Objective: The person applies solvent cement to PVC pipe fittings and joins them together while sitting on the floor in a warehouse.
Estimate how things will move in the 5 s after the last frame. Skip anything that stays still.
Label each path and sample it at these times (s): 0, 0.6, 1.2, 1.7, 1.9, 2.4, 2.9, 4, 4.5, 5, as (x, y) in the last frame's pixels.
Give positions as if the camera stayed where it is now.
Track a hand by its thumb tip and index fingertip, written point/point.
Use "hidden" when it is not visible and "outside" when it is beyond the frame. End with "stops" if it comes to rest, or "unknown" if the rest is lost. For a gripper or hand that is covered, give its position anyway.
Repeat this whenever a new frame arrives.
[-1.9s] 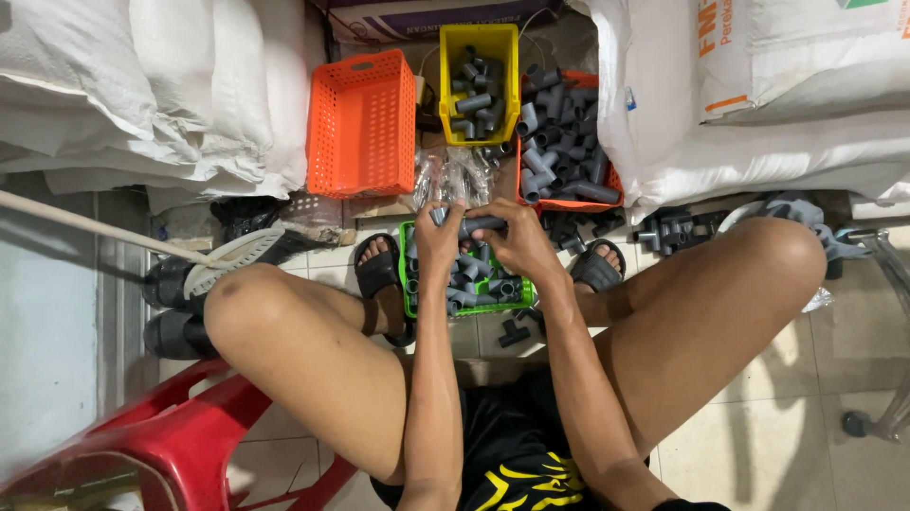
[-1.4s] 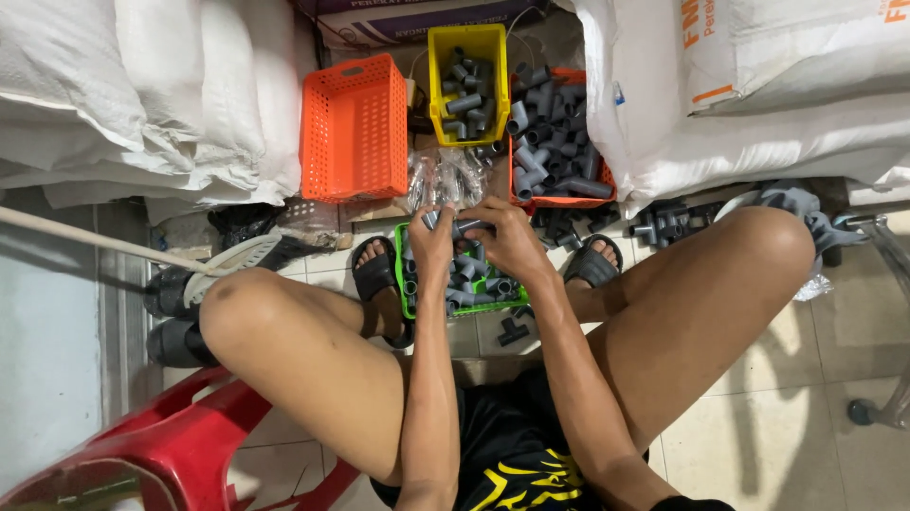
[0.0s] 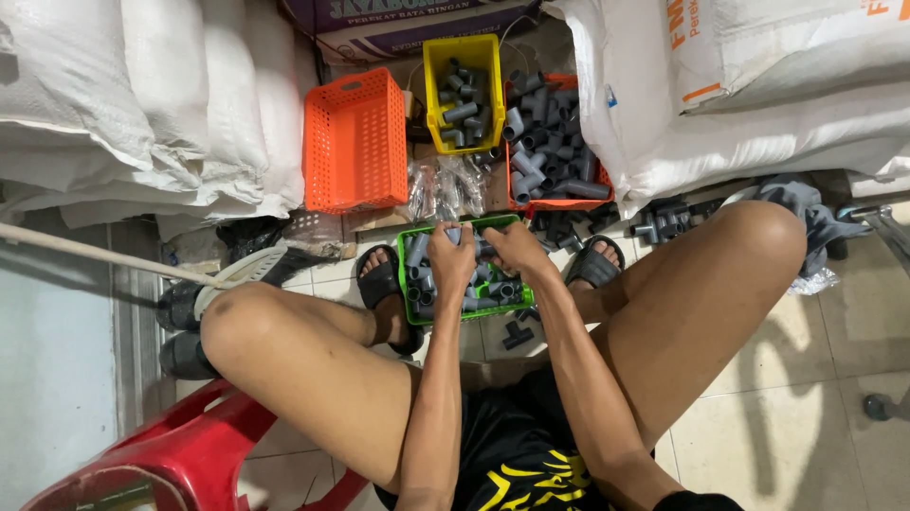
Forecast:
left hand: (463, 226)/(461, 229) (466, 218)/(438, 217) (449, 203)/(455, 227) (458, 219)/(455, 235) (455, 219)/(454, 235) (465, 218)/(464, 231) (472, 221)/(468, 228) (478, 220)/(472, 223) (475, 223)/(469, 221) (469, 224)/(463, 229)
right hand: (488, 232)/(489, 240) (479, 231)/(475, 231) (473, 236)/(469, 218) (461, 243)/(470, 236) (461, 239)/(471, 236) (474, 231)/(481, 242) (485, 227)/(494, 242) stops

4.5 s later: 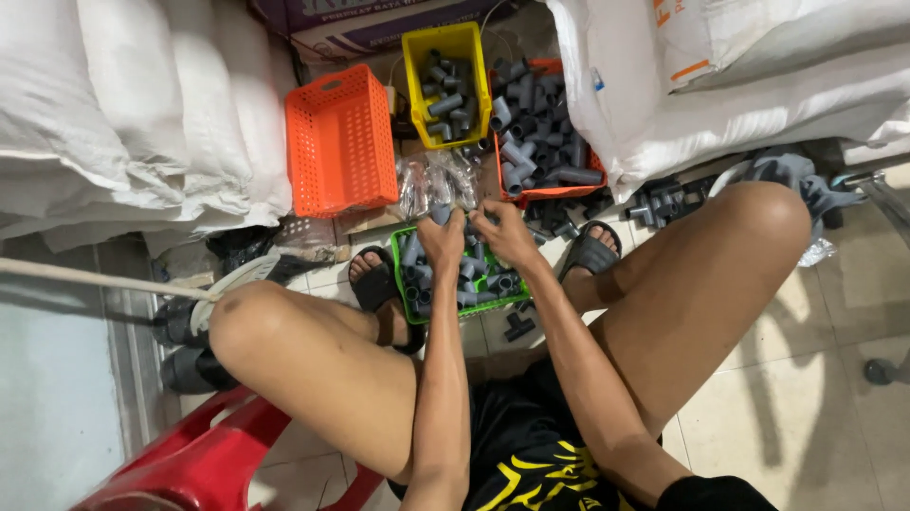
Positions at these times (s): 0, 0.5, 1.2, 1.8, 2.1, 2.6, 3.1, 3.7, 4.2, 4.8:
right hand: (469, 217)/(478, 231) (469, 218)/(478, 232) (467, 215)/(476, 231) (473, 209)/(472, 218) (470, 206)/(469, 218) (473, 219)/(473, 208) (465, 223)/(466, 210) (454, 221)/(452, 201) (472, 192)/(486, 201) (454, 209)/(457, 205)

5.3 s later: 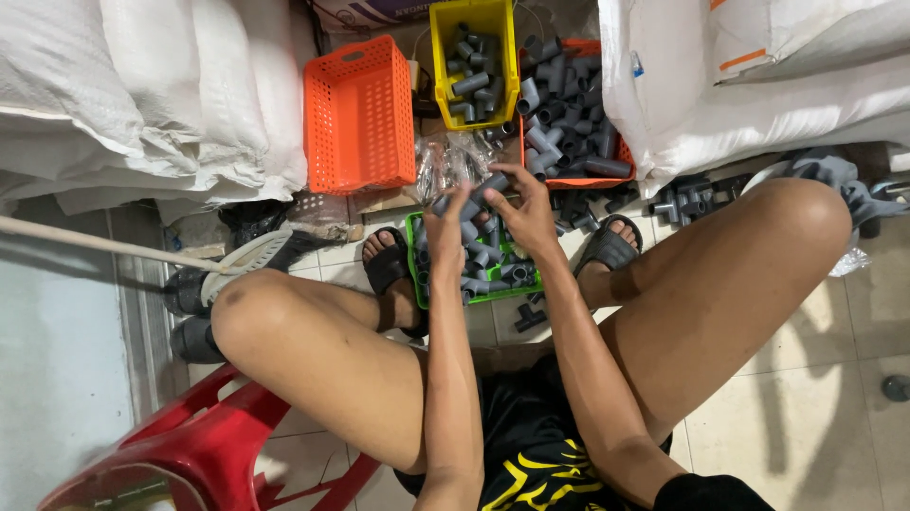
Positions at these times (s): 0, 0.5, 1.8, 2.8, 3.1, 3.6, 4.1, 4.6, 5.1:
gray PVC tee fitting: (469, 197) (460, 195) (459, 194) (463, 212) (472, 217) (460, 214) (447, 213) (465, 211) (467, 210)
paintbrush with red-tipped handle: hidden (537, 215) (562, 167) (529, 202) (555, 167) (539, 196) (544, 174) (522, 185) (539, 173)
left hand: (461, 184)/(462, 189) (477, 193)/(457, 188) (470, 190)/(457, 187) (485, 199)/(465, 198) (500, 215)/(478, 207) (496, 211)/(473, 208) (443, 179)/(449, 194) (451, 181)/(481, 192) (436, 169)/(478, 184)
right hand: (483, 192)/(489, 168) (516, 230)/(533, 220) (533, 161)/(556, 155) (510, 230)/(507, 216) (518, 182)/(527, 160) (516, 226)/(515, 204) (513, 192)/(517, 171) (494, 216)/(492, 193) (486, 190)/(496, 170)

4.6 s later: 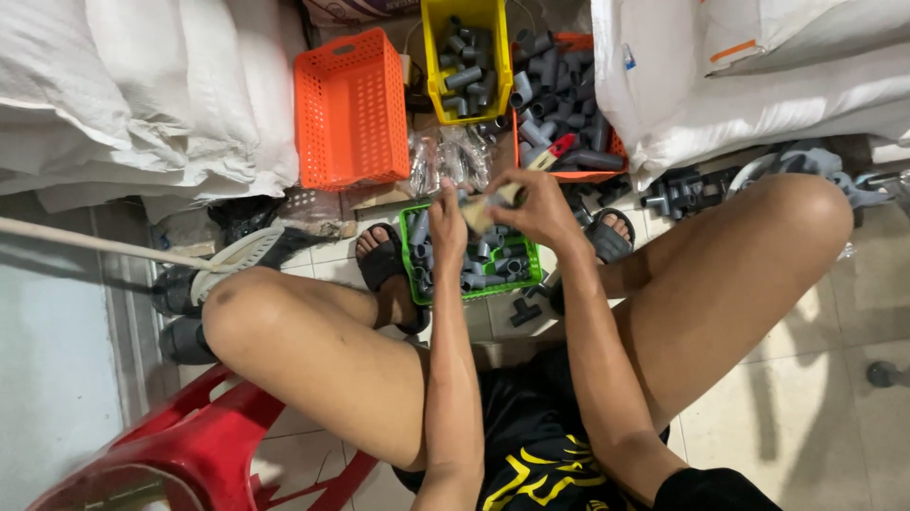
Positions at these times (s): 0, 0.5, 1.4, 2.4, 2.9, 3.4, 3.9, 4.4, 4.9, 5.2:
gray PVC tee fitting: (461, 210) (463, 209) (456, 201) (435, 208) (453, 206) (444, 210) (455, 203) (470, 203) (457, 185) (460, 189)
paintbrush with red-tipped handle: (518, 183) (534, 171) (527, 175) (507, 188) (534, 177) (532, 177) (530, 175) (553, 170) (544, 171) (523, 181)
left hand: (446, 180)/(476, 191) (431, 168)/(472, 183) (426, 173)/(438, 176) (393, 188)/(430, 190) (425, 168)/(463, 172) (418, 177)/(443, 196) (421, 173)/(463, 175) (445, 178)/(458, 181) (418, 178)/(443, 162) (461, 177)/(446, 179)
right hand: (490, 215)/(487, 192) (482, 188)/(491, 169) (481, 199)/(484, 178) (479, 204)/(474, 187) (489, 192)/(496, 175) (485, 184)/(499, 168) (480, 183)/(499, 163) (507, 175)/(524, 155) (492, 180)/(498, 163) (480, 201)/(484, 183)

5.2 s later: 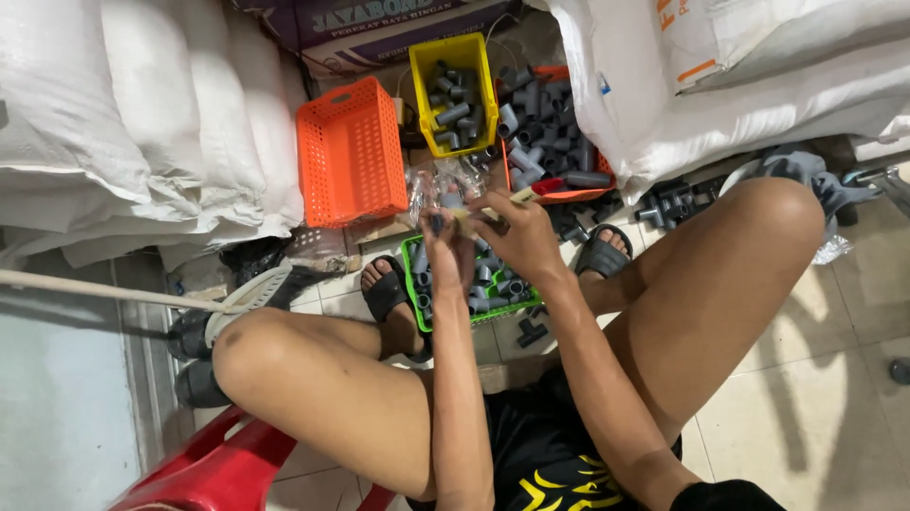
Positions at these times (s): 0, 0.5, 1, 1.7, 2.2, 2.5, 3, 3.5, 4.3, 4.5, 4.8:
gray PVC tee fitting: (446, 214) (450, 222) (456, 234) (450, 223) (448, 228) (461, 230) (452, 230) (454, 227) (456, 223) (457, 222) (450, 228)
paintbrush with red-tipped handle: (505, 203) (503, 208) (498, 207) (519, 199) (523, 196) (537, 195) (533, 195) (520, 204) (517, 199) (527, 194) (519, 193)
left hand: (446, 204)/(433, 206) (409, 211)/(442, 196) (433, 218)/(440, 218) (441, 203)/(455, 204) (445, 209)/(462, 217) (454, 208)/(455, 207) (436, 208)/(451, 209) (442, 208)/(454, 214) (444, 195)/(476, 205) (448, 195)/(473, 195) (438, 188)/(438, 180)
right hand: (466, 225)/(468, 208) (468, 232)/(469, 218) (467, 228)/(469, 218) (477, 212)/(484, 193) (478, 210)/(488, 192) (490, 198)/(501, 182) (479, 211)/(489, 194) (479, 239)/(483, 214) (474, 229)/(482, 207) (482, 210)/(487, 193) (475, 206)/(476, 191)

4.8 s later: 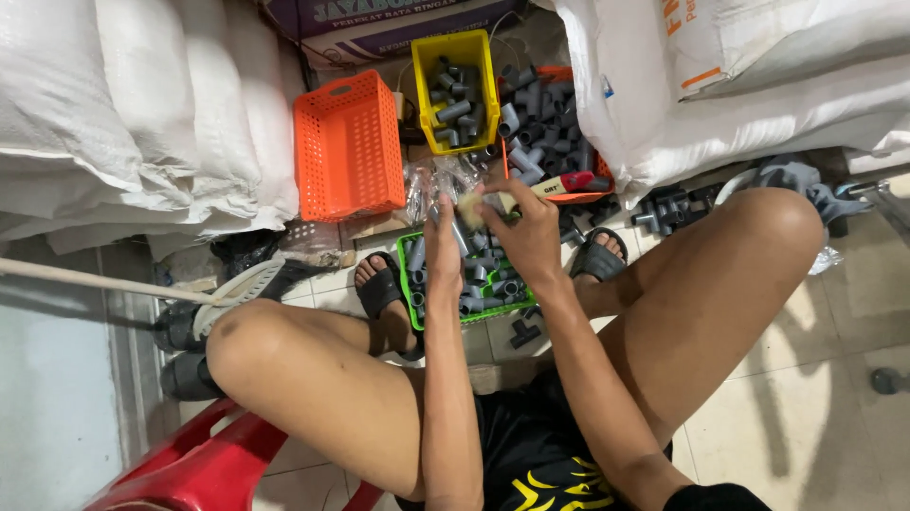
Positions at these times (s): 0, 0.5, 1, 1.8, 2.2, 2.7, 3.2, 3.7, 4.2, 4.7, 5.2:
gray PVC tee fitting: (454, 227) (445, 212) (442, 219) (466, 217) (473, 219) (462, 236) (466, 236) (481, 219) (467, 222) (449, 227) (439, 217)
paintbrush with red-tipped handle: (525, 193) (533, 197) (508, 207) (533, 198) (540, 193) (529, 194) (525, 205) (557, 215) (542, 186) (516, 194) (499, 203)
left hand: (443, 186)/(442, 179) (449, 192)/(434, 191) (447, 197)/(457, 193) (440, 199)/(468, 197) (446, 201)/(471, 196) (465, 216)/(467, 210) (456, 213)/(470, 209) (491, 208)/(497, 221) (448, 194)/(466, 238) (424, 196)/(459, 203) (436, 201)/(448, 209)
right hand: (479, 206)/(481, 191) (487, 200)/(489, 184) (458, 221)/(467, 205) (486, 198)/(500, 185) (495, 196)/(505, 186) (478, 202)/(488, 188) (471, 208)/(494, 182) (505, 195)/(517, 187) (492, 209)/(499, 193) (477, 233)/(477, 211) (465, 241)/(464, 228)

